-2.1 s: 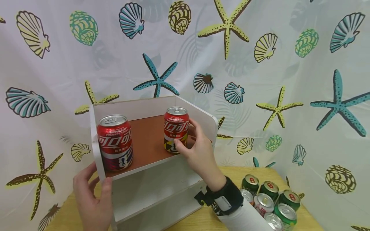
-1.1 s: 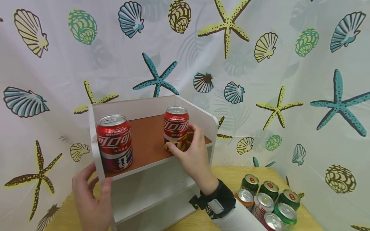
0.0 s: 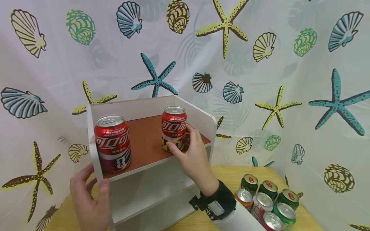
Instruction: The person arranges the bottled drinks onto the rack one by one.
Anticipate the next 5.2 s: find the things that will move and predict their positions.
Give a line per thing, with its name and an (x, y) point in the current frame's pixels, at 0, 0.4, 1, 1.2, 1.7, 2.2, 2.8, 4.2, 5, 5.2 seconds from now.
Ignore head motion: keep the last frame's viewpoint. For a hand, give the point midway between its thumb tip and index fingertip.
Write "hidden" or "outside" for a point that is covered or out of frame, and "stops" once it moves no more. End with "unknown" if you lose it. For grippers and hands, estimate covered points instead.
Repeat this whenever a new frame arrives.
red Coca-Cola can with yellow and black pattern: (173, 130) (173, 129) (167, 130) (166, 131) (161, 132) (155, 132) (151, 133) (146, 135) (143, 135) (143, 135)
right hand: (178, 133) (177, 133) (172, 134) (170, 134) (166, 135) (161, 136) (157, 137) (152, 138) stops

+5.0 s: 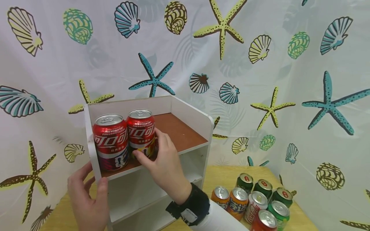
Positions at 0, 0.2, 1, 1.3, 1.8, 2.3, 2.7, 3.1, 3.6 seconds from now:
right hand: (147, 138) (148, 138) (176, 135) (187, 136) (207, 143) (216, 155) (231, 165) (241, 177) (251, 194)

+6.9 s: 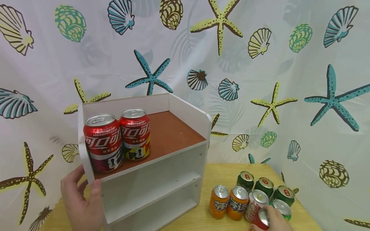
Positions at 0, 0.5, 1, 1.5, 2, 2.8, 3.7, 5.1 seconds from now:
red Coca-Cola can with maroon pattern: (261, 222) (261, 221) (259, 214) (254, 207) (246, 193) (231, 181) (213, 157) (186, 126)
right hand: (254, 213) (256, 211) (254, 201) (247, 190) (238, 177) (222, 165) (206, 144) (182, 115)

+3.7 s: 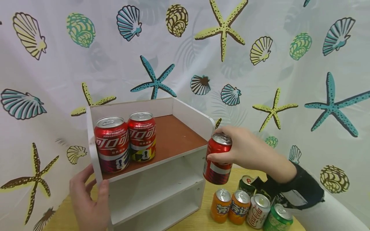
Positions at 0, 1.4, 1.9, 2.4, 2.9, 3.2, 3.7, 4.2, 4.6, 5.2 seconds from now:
red Coca-Cola can with maroon pattern: (218, 159) (192, 129) (187, 129) (185, 128) (184, 128) (185, 128) (185, 128) (185, 128) (184, 128) (181, 129)
right hand: (210, 146) (187, 118) (182, 118) (179, 118) (180, 112) (187, 115) (188, 125) (188, 126) stops

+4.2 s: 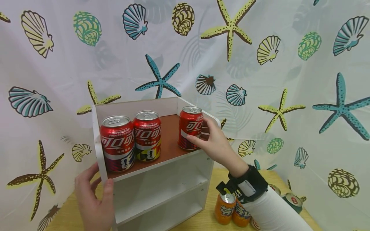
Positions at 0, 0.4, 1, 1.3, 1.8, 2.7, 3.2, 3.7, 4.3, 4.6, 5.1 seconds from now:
red Coca-Cola can with maroon pattern: (190, 128) (189, 129) (186, 129) (185, 129) (181, 129) (175, 130) (174, 130) stops
right hand: (193, 126) (192, 127) (190, 127) (188, 127) (185, 128) (179, 129) (178, 129) (176, 130) (185, 133) (201, 139) (227, 153)

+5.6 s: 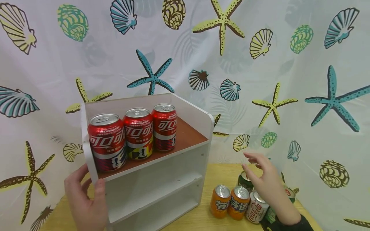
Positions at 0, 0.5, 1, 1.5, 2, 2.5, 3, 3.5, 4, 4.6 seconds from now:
white and silver Coca-Cola can: (257, 207) (257, 207) (257, 207) (258, 207) (257, 207) (256, 206) (256, 206) (256, 204) (261, 193) (263, 187)
right hand: (241, 157) (249, 170) (249, 182) (249, 187) (249, 194) (248, 196) (248, 197) (249, 194) (255, 184) (257, 176)

